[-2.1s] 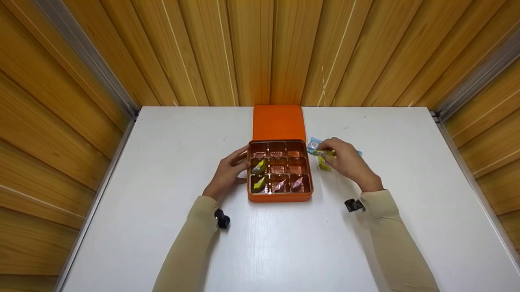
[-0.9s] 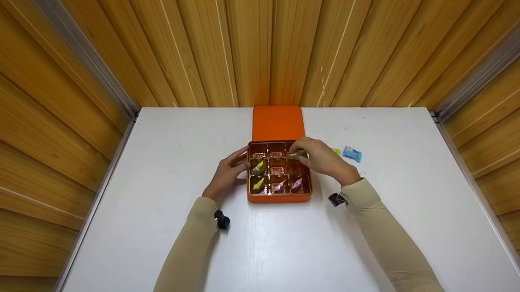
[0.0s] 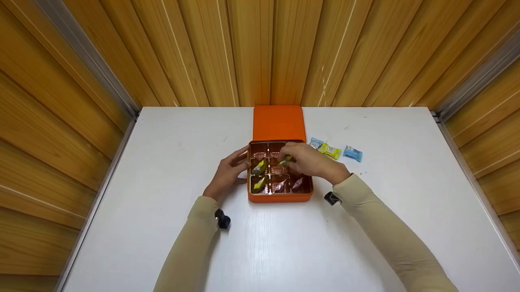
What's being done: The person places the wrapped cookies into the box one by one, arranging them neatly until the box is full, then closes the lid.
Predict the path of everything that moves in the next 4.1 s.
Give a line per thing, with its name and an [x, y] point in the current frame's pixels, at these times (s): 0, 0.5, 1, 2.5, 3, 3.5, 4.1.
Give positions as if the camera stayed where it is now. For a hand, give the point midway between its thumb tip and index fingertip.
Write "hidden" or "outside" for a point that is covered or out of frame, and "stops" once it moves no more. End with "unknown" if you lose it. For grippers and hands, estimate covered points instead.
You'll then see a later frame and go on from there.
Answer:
yellow-green wrapped cookie: [285, 161] [281, 164] [278, 166] stops
right hand: [286, 166] [282, 169] [280, 171] [282, 172] [285, 169] [295, 163] [313, 156]

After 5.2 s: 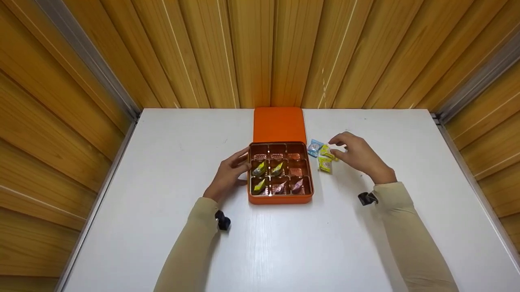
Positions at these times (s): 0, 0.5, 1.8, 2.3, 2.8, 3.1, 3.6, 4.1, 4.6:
right hand: [335, 151] [344, 150] [354, 155] stops

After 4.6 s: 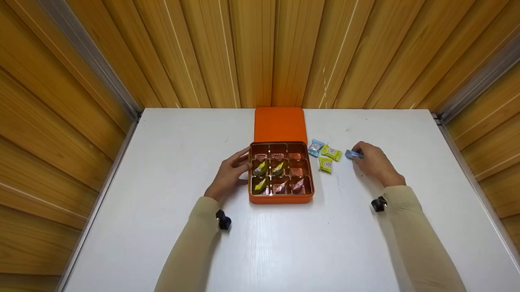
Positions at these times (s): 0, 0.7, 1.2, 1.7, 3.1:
blue wrapped cookie: [353, 154] [353, 153] [351, 150] [342, 145] [318, 149]
right hand: [357, 158] [357, 156] [355, 152] [346, 148] [321, 152]

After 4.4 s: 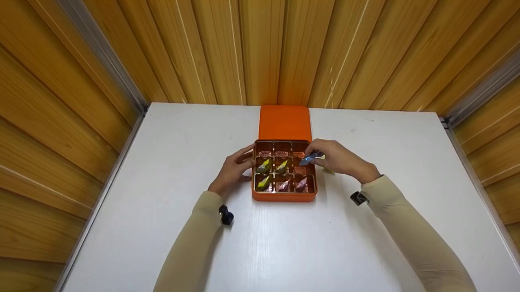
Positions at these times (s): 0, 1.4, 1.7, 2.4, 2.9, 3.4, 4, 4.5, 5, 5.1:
blue wrapped cookie: [309, 159] [302, 168] stops
right hand: [313, 163] [308, 169] [307, 170] [312, 163] [319, 160] [326, 157] [336, 152] [339, 152] [341, 157] [341, 157]

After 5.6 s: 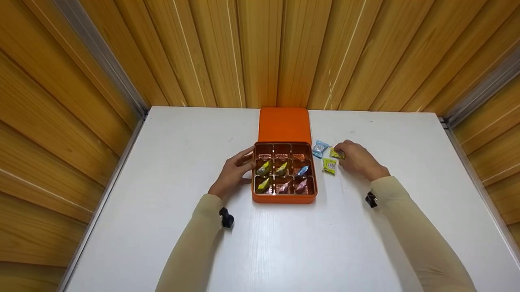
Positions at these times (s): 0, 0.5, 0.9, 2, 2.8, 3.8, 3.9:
right hand: [342, 158] [343, 157] [343, 157] [342, 155] [338, 152] [332, 149] [331, 149]

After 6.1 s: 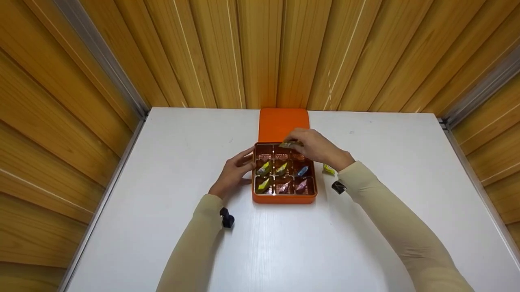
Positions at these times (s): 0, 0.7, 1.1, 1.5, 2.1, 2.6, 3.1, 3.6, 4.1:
yellow-green wrapped cookie: [290, 145] [283, 146] [281, 145] [278, 145] [272, 146] [266, 147] [264, 150] stops
right hand: [291, 149] [285, 149] [281, 148] [279, 148] [274, 149] [270, 150] [269, 152] stops

